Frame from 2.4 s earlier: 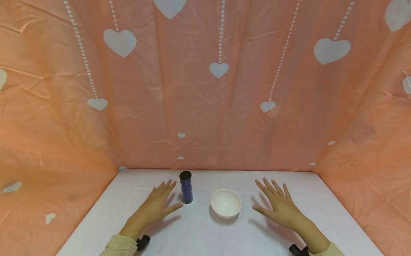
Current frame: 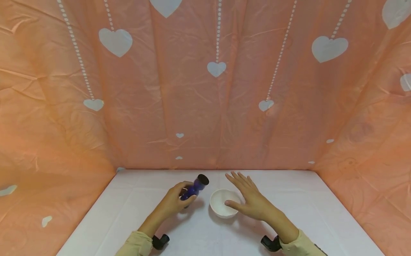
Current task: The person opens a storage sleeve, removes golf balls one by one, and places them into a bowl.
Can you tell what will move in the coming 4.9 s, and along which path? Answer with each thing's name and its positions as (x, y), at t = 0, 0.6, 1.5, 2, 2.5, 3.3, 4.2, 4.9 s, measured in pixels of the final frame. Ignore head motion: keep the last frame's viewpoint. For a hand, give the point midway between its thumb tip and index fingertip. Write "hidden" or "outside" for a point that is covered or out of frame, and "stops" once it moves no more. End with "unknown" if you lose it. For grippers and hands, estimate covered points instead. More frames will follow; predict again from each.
clear plastic sleeve: (194, 190) (202, 193) (206, 199) (208, 202) (208, 201) (207, 202) (209, 205) (209, 206)
black cap: (203, 180) (215, 185) (220, 193) (223, 196) (224, 196) (224, 197) (227, 201) (227, 204)
blue golf ball: (199, 185) (209, 190) (215, 196) (217, 199) (218, 199) (218, 200) (219, 203) (219, 206)
blue golf ball: (193, 191) (200, 195) (203, 200) (205, 203) (205, 204) (205, 204) (207, 206) (207, 207)
blue golf ball: (186, 197) (192, 199) (194, 203) (195, 207) stops
left hand: (193, 191) (202, 196) (206, 202) (207, 205) (207, 205) (207, 205) (208, 209) (208, 209)
right hand: (224, 189) (222, 188) (220, 194) (220, 196) (222, 196) (221, 199) (223, 203) (223, 205)

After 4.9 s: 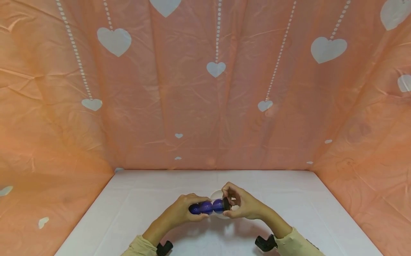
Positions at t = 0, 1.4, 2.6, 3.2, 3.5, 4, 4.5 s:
clear plastic sleeve: (208, 207) (208, 203) (204, 199) (201, 199) stops
black cap: (227, 204) (225, 198) (228, 195) (235, 196) (239, 196) (244, 196) (249, 197)
blue golf ball: (218, 206) (217, 201) (213, 197) (209, 195) stops
blue golf ball: (206, 208) (206, 204) (202, 201) (199, 200) stops
blue golf ball: (195, 209) (195, 207) (192, 204) (189, 203) stops
left hand: (207, 209) (207, 206) (204, 202) (200, 202) stops
right hand: (222, 206) (222, 200) (225, 197) (232, 197) (236, 197) (242, 197) (245, 197)

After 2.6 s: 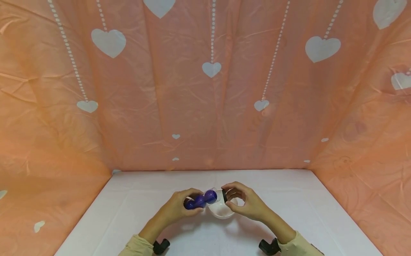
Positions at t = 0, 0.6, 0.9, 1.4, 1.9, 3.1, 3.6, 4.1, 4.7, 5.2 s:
black cap: (225, 196) (232, 196) (237, 196) (242, 196) (246, 196) (249, 203) (250, 204) (249, 205) (250, 203) hidden
right hand: (222, 197) (229, 197) (233, 197) (239, 197) (243, 197) (247, 204) (249, 206) (248, 206) (238, 197) (225, 194)

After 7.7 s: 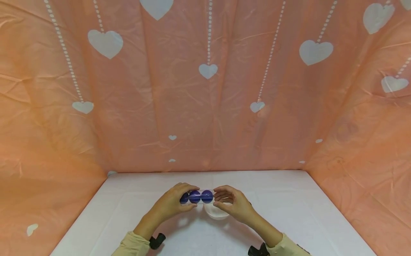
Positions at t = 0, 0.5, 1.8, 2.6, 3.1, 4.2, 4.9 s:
blue golf ball: (207, 196) (206, 196) (210, 195) (214, 196) (216, 195) (218, 204) (218, 211)
right hand: (211, 198) (212, 197) (211, 198) (212, 198) (215, 196) (219, 201) (215, 196)

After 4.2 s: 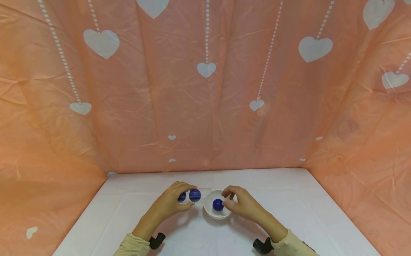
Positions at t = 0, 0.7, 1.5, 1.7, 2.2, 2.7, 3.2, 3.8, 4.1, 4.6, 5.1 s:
blue golf ball: (218, 205) (217, 213) stops
blue golf ball: (195, 195) (192, 195) (195, 195) (196, 195) (195, 195) (199, 195) (211, 196) (215, 196) (215, 195) (216, 195) (220, 192)
blue golf ball: (182, 196) (182, 196) (184, 196) (185, 196) (184, 195) (187, 195) (198, 195) (201, 195) (202, 195) (200, 194) (198, 195)

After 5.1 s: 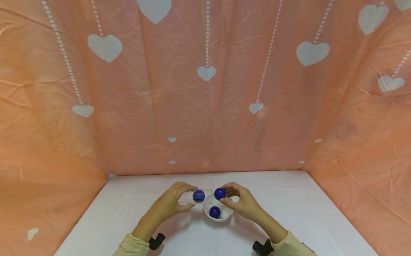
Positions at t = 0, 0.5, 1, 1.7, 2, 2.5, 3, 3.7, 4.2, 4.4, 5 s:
blue golf ball: (220, 193) (223, 195) (225, 197) (220, 206) (220, 206) (220, 206) (220, 206) (220, 206) (220, 206) (220, 206) hidden
blue golf ball: (198, 196) (193, 196) (189, 197) (183, 197) (183, 197) (184, 197) (185, 198) (191, 198) (205, 198) (211, 198) (215, 199)
right hand: (218, 195) (221, 197) (222, 198) (224, 197) (221, 197) (216, 199) (215, 199) stops

